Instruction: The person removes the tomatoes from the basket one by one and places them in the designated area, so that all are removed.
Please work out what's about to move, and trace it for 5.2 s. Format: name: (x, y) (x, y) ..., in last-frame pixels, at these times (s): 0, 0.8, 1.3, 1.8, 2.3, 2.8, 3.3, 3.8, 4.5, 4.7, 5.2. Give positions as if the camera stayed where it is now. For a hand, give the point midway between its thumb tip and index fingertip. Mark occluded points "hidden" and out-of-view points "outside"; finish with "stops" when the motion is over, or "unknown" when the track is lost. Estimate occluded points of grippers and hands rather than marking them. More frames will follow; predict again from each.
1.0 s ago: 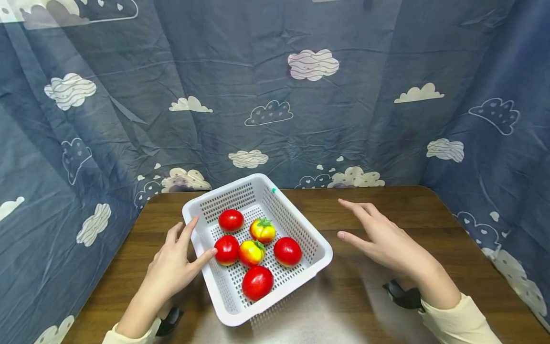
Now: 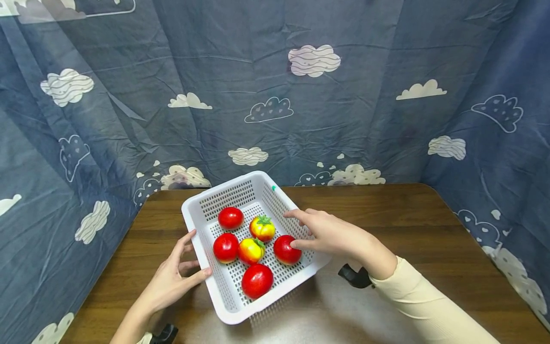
yellow and red tomato: (286, 249) (283, 248) (276, 248) (272, 249) (273, 251) (274, 251) (279, 237) (287, 220) (301, 213) (306, 210) (318, 208)
right hand: (295, 231) (287, 252) (283, 250) (279, 249) (279, 251) (280, 248) (286, 233) (293, 217) (310, 208) (316, 205) (328, 204)

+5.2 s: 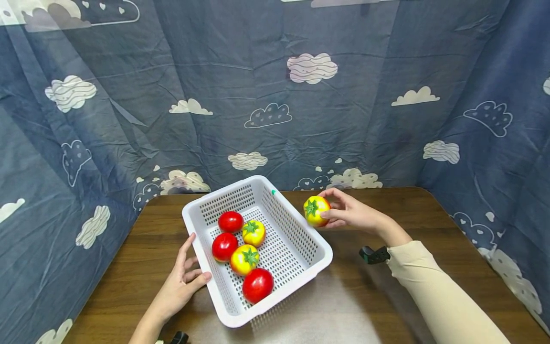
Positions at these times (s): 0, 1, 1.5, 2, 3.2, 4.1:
yellow and red tomato: (317, 210) (329, 215) stops
right hand: (327, 206) (337, 211) (338, 212) (342, 212) (344, 211) (345, 206)

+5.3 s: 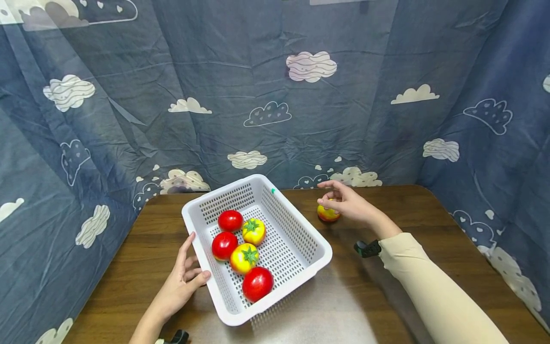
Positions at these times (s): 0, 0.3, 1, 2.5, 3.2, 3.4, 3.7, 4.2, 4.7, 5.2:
yellow and red tomato: (253, 231) (253, 231) (253, 231) (253, 231) (252, 232) (252, 231) (252, 232) (255, 228) (261, 215) (277, 203)
right hand: (325, 194) (320, 194) (297, 210) (265, 222) (258, 230) (259, 231) (258, 231) (262, 226) (269, 213) (284, 201)

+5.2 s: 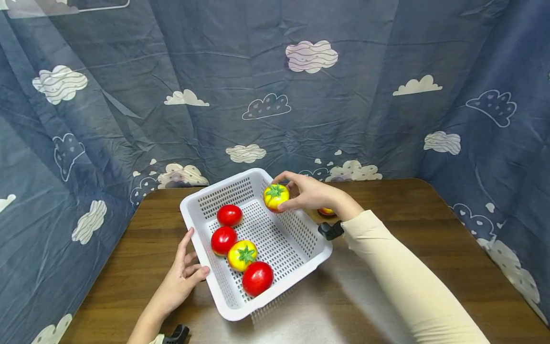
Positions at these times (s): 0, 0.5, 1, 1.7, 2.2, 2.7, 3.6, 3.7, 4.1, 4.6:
yellow and red tomato: (277, 198) (296, 189) (314, 186) (336, 185) (348, 188) (355, 194) (356, 203) stops
right hand: (283, 196) (303, 188) (320, 184) (342, 182) (354, 185) (362, 190) (364, 199) stops

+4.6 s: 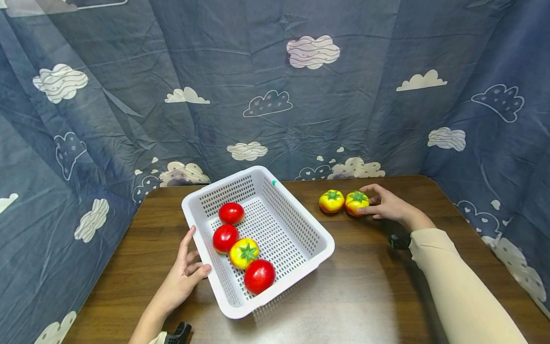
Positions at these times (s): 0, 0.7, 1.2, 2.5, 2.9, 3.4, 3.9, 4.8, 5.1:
right hand: (366, 199) (369, 196) (371, 189) (337, 177) (318, 183) (289, 199) (269, 218) (254, 239) (252, 243)

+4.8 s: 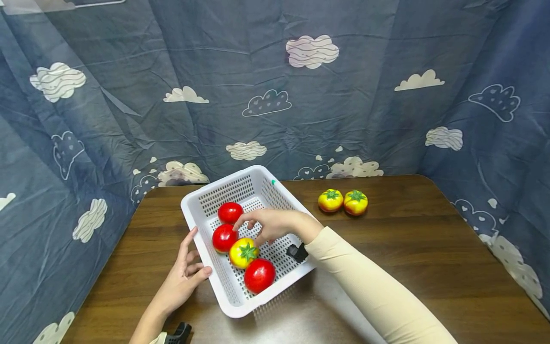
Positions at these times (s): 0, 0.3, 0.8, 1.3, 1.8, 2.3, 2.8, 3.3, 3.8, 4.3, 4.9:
yellow and red tomato: (244, 253) (244, 253) (244, 253) (243, 253) (245, 247) (254, 235) (265, 228) (266, 227) (268, 223) (275, 213) (294, 201)
right hand: (254, 239) (252, 242) (252, 249) (252, 249) (253, 244) (261, 233) (272, 224) (273, 223) (275, 219) (283, 209) (302, 200)

